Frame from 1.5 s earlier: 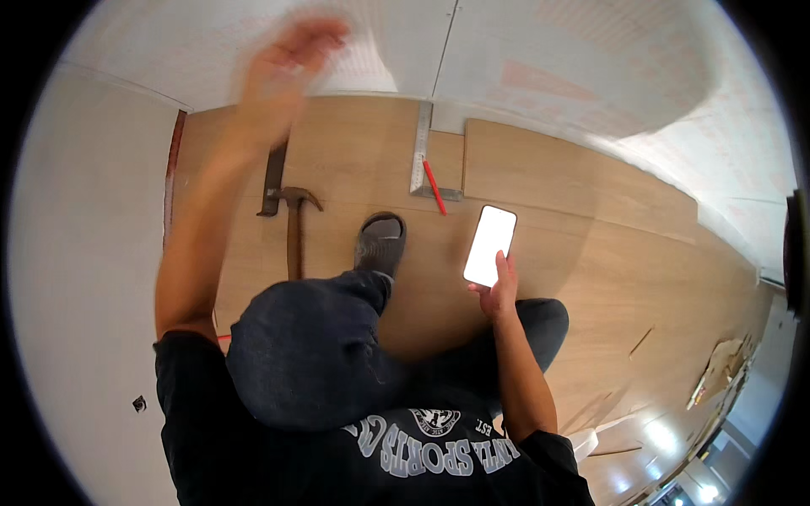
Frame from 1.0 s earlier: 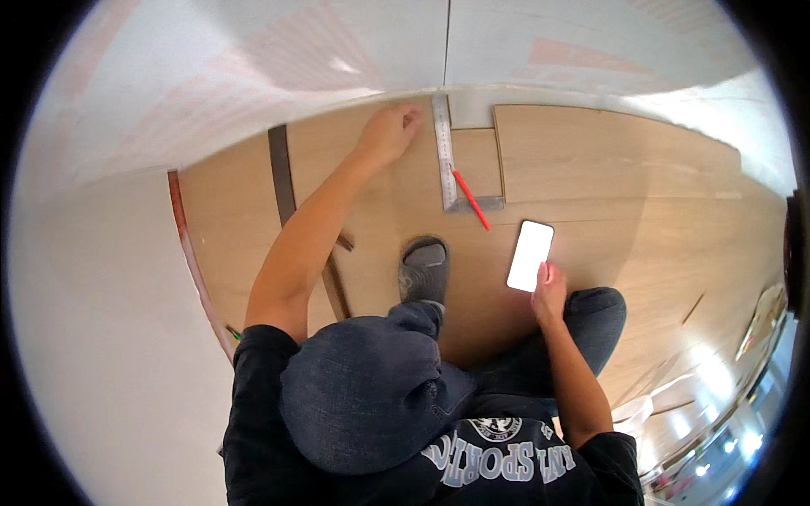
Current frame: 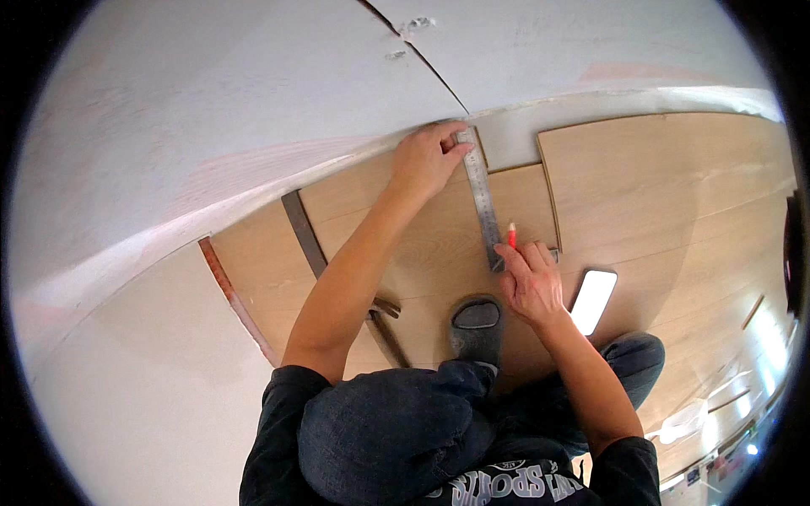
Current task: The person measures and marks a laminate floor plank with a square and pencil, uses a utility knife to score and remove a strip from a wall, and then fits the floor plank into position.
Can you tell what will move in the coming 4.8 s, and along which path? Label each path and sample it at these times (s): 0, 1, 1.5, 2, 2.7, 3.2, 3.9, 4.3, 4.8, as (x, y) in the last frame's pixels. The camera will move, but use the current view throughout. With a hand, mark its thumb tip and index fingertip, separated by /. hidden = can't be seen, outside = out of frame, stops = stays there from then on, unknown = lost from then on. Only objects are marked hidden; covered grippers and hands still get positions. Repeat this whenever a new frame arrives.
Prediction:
metal try square: (482, 206) (482, 198) (531, 279) (585, 267) (567, 259) (559, 262) (475, 212) stops
red pencil: (511, 243) (492, 247) (541, 324) (586, 308) (569, 289) (556, 297) (482, 243) stops
left hand: (469, 148)/(460, 128) (463, 145)/(456, 129) (534, 229)/(551, 203) (534, 228)/(548, 193) (539, 260)/(559, 225) (529, 258)/(548, 228) (466, 153)/(452, 135) (470, 151)/(457, 137) (474, 149)/(460, 135)
right hand: (511, 272)/(500, 243) (489, 255)/(502, 231) (533, 325)/(546, 304) (578, 307)/(595, 276) (561, 297)/(578, 261) (553, 304)/(570, 269) (482, 256)/(493, 218) stops

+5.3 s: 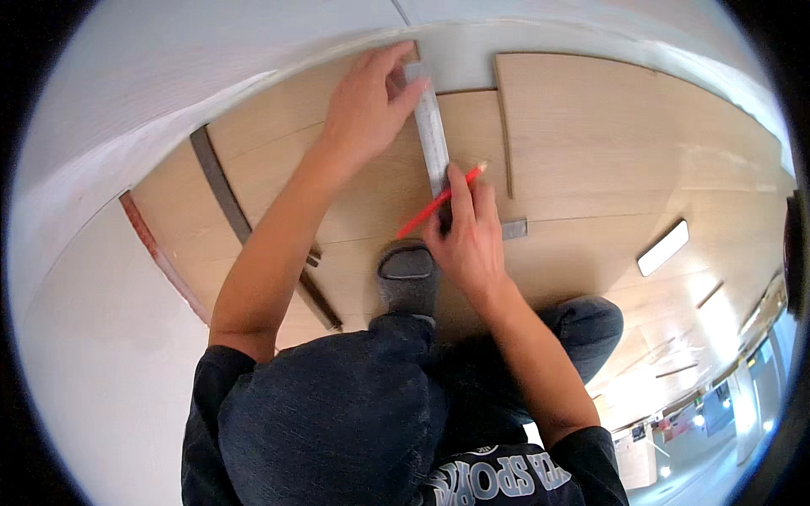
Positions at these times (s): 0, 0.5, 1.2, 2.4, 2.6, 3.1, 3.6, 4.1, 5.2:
metal try square: (434, 152) (506, 215) (512, 213) (515, 207) stops
red pencil: (440, 200) (506, 250) (512, 250) (514, 244) stops
left hand: (427, 88)/(414, 58) (492, 196)/(506, 171) (477, 204)/(510, 175) (478, 200)/(510, 170) (479, 200)/(510, 170) (480, 201)/(511, 170) (478, 201)/(508, 170) (480, 202)/(508, 169) (483, 205)/(513, 178)
right hand: (444, 214)/(459, 165) (500, 262)/(519, 227) (506, 259)/(525, 227) (509, 255)/(528, 222) stops

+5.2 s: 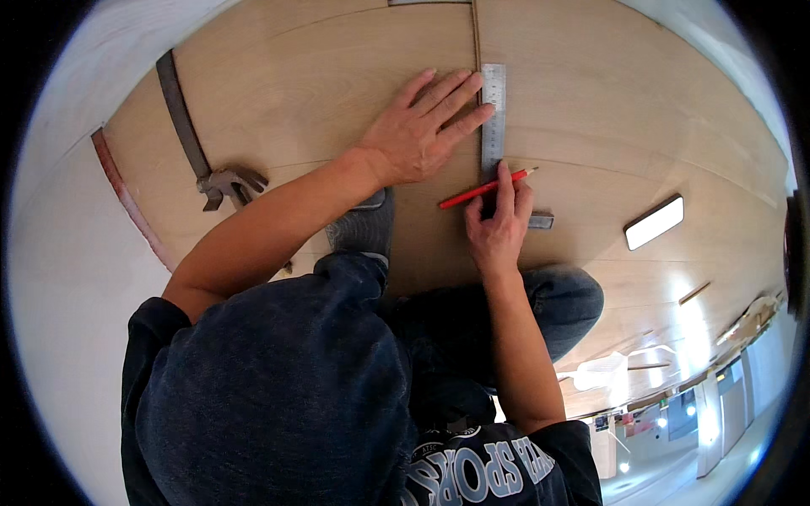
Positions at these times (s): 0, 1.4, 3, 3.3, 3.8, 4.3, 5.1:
metal try square: (492, 145) (489, 144) (492, 153) (491, 155) (640, 159) (562, 101) (652, 245)
red pencil: (486, 187) (484, 186) (560, 80) (594, 154) (631, 176) (565, 118) (630, 255)
loose laminate floor plank: (623, 82) (623, 82) (623, 82) (623, 82) (623, 82) (623, 82) (642, 70)
left hand: (452, 138)/(489, 108) (446, 137)/(486, 107) (458, 141)/(490, 110) (454, 148)/(491, 117) (495, 135)/(519, 91) (385, 111)/(410, 61) (352, 14)/(358, 3)
right hand: (481, 198)/(504, 162) (479, 198)/(501, 161) (519, 73)/(520, 75) (562, 124)/(561, 113) (604, 163)/(633, 149) (547, 113)/(573, 104) (633, 241)/(638, 244)

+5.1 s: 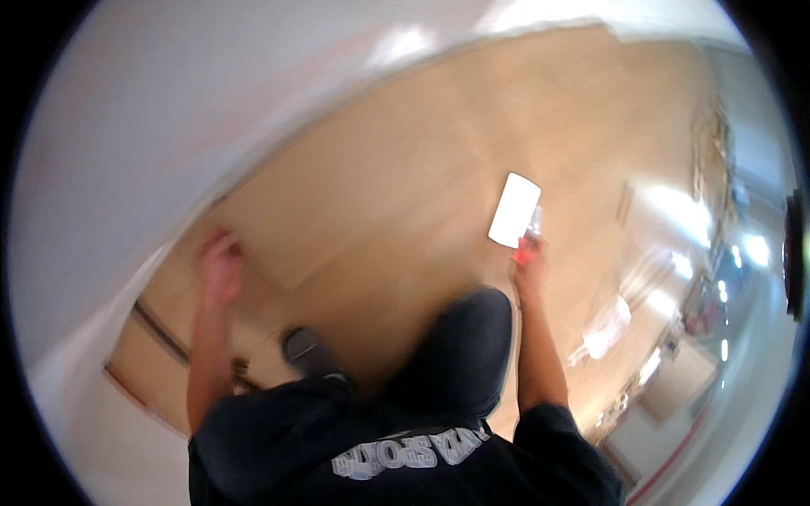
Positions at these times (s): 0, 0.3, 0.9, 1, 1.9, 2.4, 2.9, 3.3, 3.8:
smartphone with bright screen: (514, 210) (514, 210) (514, 210) (514, 210) (514, 210) (516, 208) (514, 208) (558, 468) outside
metal try square: (534, 230) (525, 236) (518, 234) (517, 234) (552, 241) (554, 267) stops
red pencil: (523, 252) (529, 252) (522, 244) (521, 244) (547, 246) (522, 209) (510, 220) (556, 438) (530, 501)
loose laminate floor plank: (405, 145) (431, 157) (437, 149) stops
left hand: (232, 236)/(231, 222) (274, 239)/(271, 225) (237, 203)/(231, 210) (232, 201)/(228, 208) (282, 267)/(261, 226) (253, 280)/(229, 249) outside/(274, 475) outside outside
right hand: (516, 241)/(524, 238) (514, 236)/(527, 240) (502, 232)/(523, 235) (502, 232)/(523, 235) (538, 236)/(560, 239) (507, 200)/(533, 193) (493, 218)/(525, 213) (498, 457)/(590, 402) outside/(526, 486)

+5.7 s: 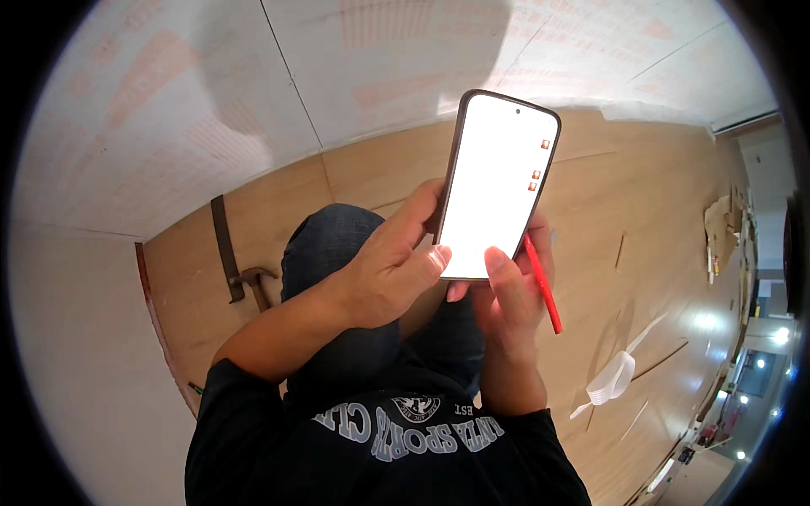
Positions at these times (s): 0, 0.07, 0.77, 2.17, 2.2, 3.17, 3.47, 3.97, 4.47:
left hand: (445, 249)/(472, 187) (445, 247)/(472, 186) (439, 239)/(470, 189) (420, 226)/(470, 198) (421, 225)/(470, 197) (429, 243)/(462, 182) (434, 247)/(466, 183) (439, 230)/(468, 191) (450, 249)/(469, 192)
right hand: (492, 243)/(500, 200) (490, 247)/(500, 197) (489, 261)/(498, 200) (517, 249)/(493, 204) (516, 249)/(493, 203) (500, 250)/(492, 197) (489, 244)/(495, 200) (508, 248)/(493, 202) (502, 243)/(498, 201)

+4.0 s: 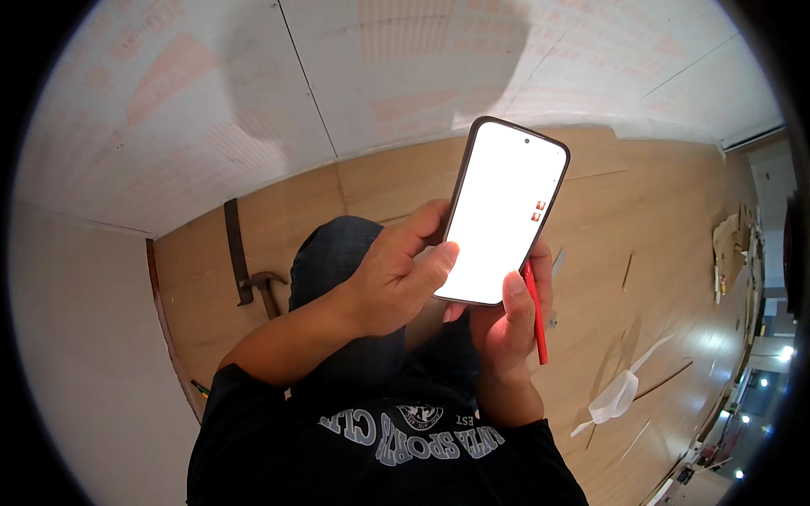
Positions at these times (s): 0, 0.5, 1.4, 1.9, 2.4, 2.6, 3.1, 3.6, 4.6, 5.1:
left hand: (452, 252)/(482, 214) (462, 271)/(483, 215) (449, 265)/(479, 219) (443, 266)/(477, 209) (449, 268)/(478, 217) (451, 259)/(479, 212) (448, 261)/(481, 216) (453, 277)/(485, 212) (453, 273)/(483, 212) (450, 257)/(487, 219)
right hand: (518, 273)/(506, 225) (513, 268)/(511, 225) (525, 268)/(507, 226) (504, 276)/(508, 227) (507, 282)/(507, 224) (506, 282)/(508, 225) (500, 274)/(506, 229) (500, 285)/(513, 228) (506, 275)/(513, 226) (511, 285)/(512, 226)

